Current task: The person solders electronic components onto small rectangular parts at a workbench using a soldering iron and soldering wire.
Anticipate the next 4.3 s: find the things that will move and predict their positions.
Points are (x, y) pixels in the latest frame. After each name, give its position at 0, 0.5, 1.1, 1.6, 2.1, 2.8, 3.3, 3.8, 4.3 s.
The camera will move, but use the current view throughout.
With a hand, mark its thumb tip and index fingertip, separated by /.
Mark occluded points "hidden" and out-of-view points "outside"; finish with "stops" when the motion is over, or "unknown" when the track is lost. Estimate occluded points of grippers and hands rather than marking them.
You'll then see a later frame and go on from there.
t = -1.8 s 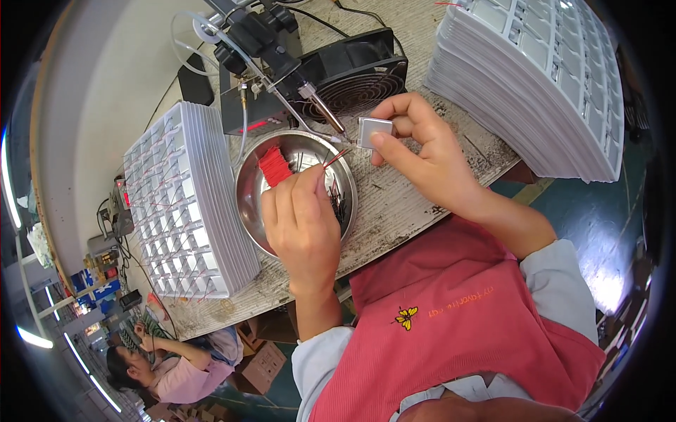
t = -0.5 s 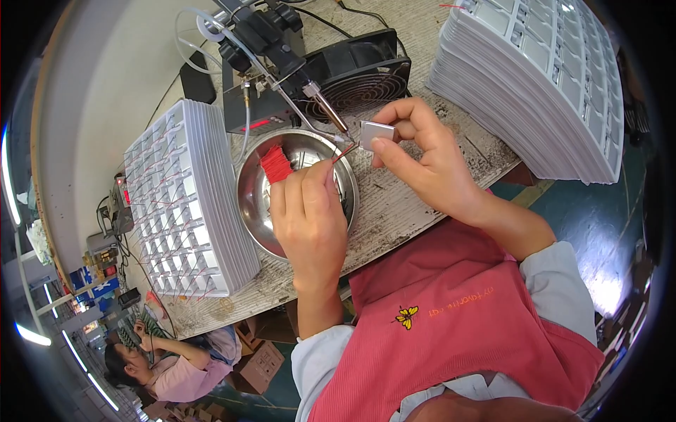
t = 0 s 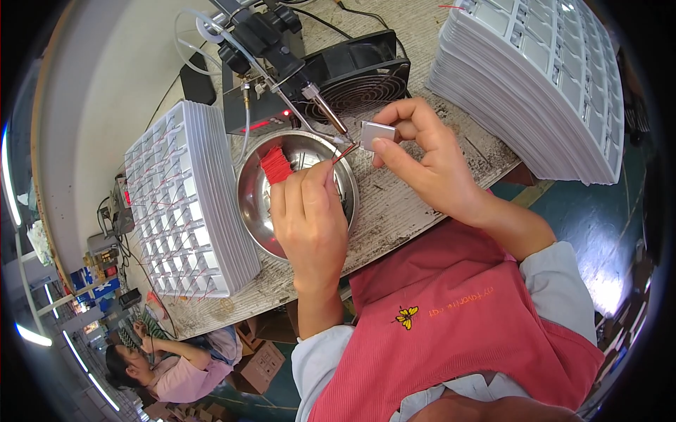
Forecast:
small silver battery cell: (377, 135) (378, 137) (387, 132) (374, 148) (376, 152) (375, 153) (377, 152) (376, 155) (382, 156)
small bunch of red and black lead wires: hidden hidden (320, 166) (329, 160) (336, 157) (339, 156) (333, 161) (327, 166) (322, 171)
right hand: (375, 146)/(378, 122) (375, 148)/(378, 124) (387, 136)/(389, 117) (378, 155)/(374, 135) (375, 159)/(376, 137) (376, 160)/(376, 138) (376, 160)/(375, 137) (375, 161)/(376, 139) (383, 162)/(383, 141)

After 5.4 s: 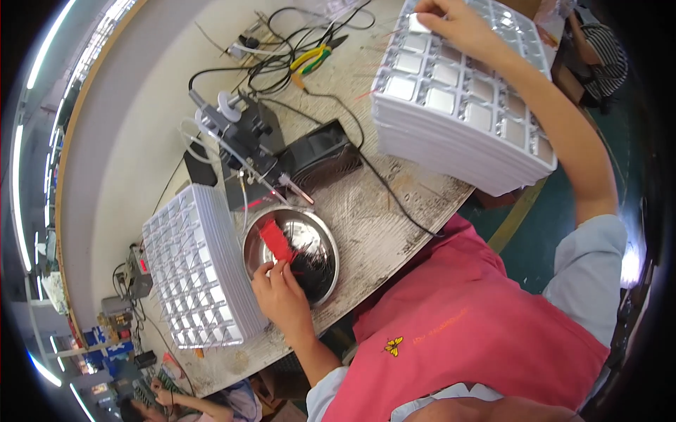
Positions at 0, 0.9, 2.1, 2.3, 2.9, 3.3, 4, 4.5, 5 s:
small silver battery cell: hidden hidden hidden hidden (423, 215) (412, 225) (407, 226) (399, 219) (394, 217)
left hand: (286, 266)/(282, 265) (372, 230)/(370, 219) (373, 231)/(371, 228) (368, 234)/(365, 230) (348, 253)/(345, 247) (287, 267)/(284, 262) (287, 262)/(283, 261) (282, 263)/(280, 261) (287, 263)/(283, 255)
right hand: (422, 18)/(422, 15) (432, 1)/(439, 3) outside unknown

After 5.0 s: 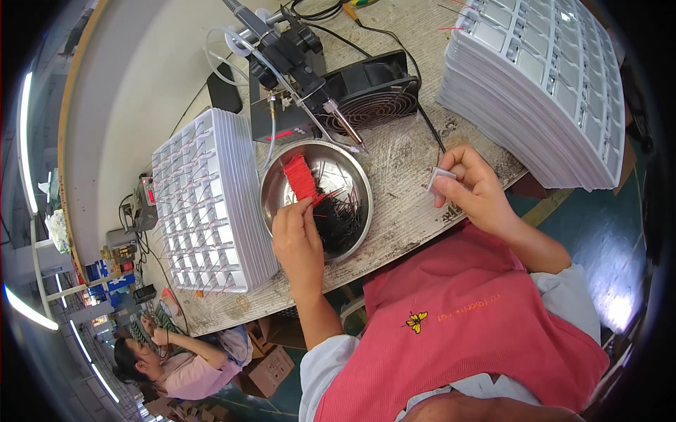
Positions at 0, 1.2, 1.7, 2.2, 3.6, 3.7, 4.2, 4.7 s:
small silver battery cell: (441, 180) (441, 177) (417, 163) (392, 148) stops
small bunch of red and black lead wires: hidden hidden (328, 198) (353, 179) stops
left hand: (308, 209)/(305, 199) (304, 206)/(300, 201) (320, 204)/(317, 199) (342, 192)/(338, 185) (342, 185)/(339, 181) stops
right hand: (436, 183)/(440, 172) (435, 178)/(439, 169) (416, 166)/(413, 152) (392, 153)/(391, 137) stops

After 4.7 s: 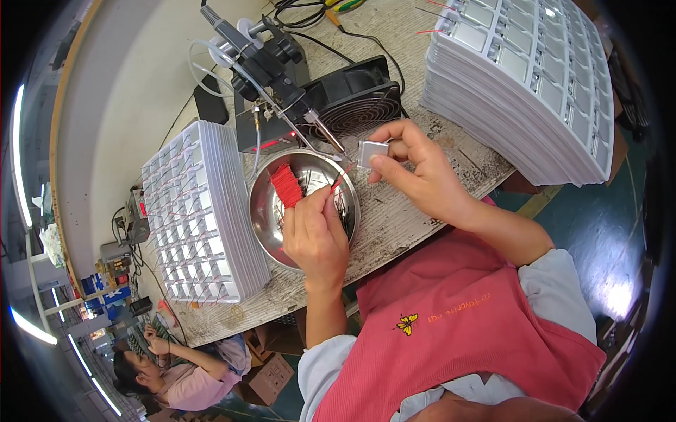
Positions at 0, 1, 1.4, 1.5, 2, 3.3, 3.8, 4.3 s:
small silver battery cell: (373, 154) (371, 164) (371, 165) (371, 165) (371, 168) (455, 164) outside outside
left hand: (329, 194)/(325, 189) (329, 188)/(328, 182) (333, 188)/(330, 178) (335, 187)/(331, 177) (335, 188)/(334, 180) (305, 210)/(301, 206) (307, 214)/(303, 210) (306, 215)/(302, 211)
right hand: (375, 161)/(374, 142) (372, 173)/(371, 152) (372, 173)/(371, 153) (372, 174)/(372, 152) (376, 176)/(371, 154) (457, 170)/(459, 142) outside outside

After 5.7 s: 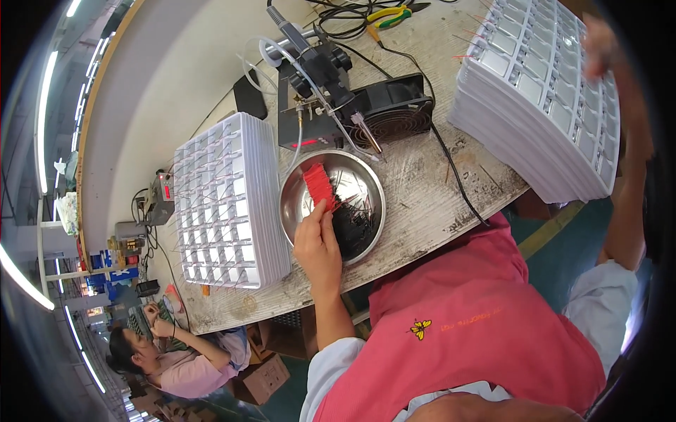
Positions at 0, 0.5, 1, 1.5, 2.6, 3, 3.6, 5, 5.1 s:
small silver battery cell: hidden (427, 188) (408, 166) (399, 159) (400, 160) (401, 161) (400, 161) (410, 162) (404, 168)
small bunch of red and black lead wires: hidden (343, 209) (369, 187) (367, 177) (370, 175) (369, 175) hidden (366, 183) (369, 184)
left hand: (324, 220)/(319, 209) (337, 218)/(334, 209) (361, 200)/(359, 189) (361, 188)/(359, 179) stops
right hand: (581, 93)/(571, 73) (423, 198)/(419, 174) (410, 176)/(404, 151) (401, 169)/(395, 146) (400, 171)/(396, 147) (401, 172)/(397, 146) (400, 173)/(396, 147) (410, 172)/(406, 150) (407, 178)/(400, 156)

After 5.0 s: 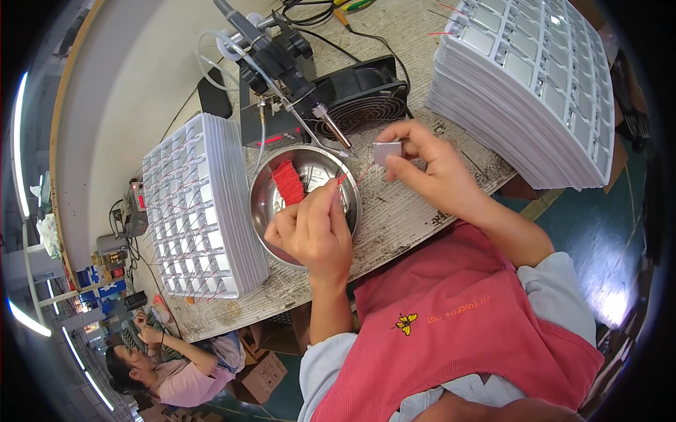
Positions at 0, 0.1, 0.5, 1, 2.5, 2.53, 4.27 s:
small silver battery cell: (388, 153) (382, 159) (376, 162) (374, 164) (387, 176) (390, 177) outside
right hand: (389, 163)/(383, 139) (385, 170)/(377, 146) (380, 173)/(372, 149) (378, 174)/(370, 150) (389, 179)/(382, 162) (393, 182)/(386, 164) outside

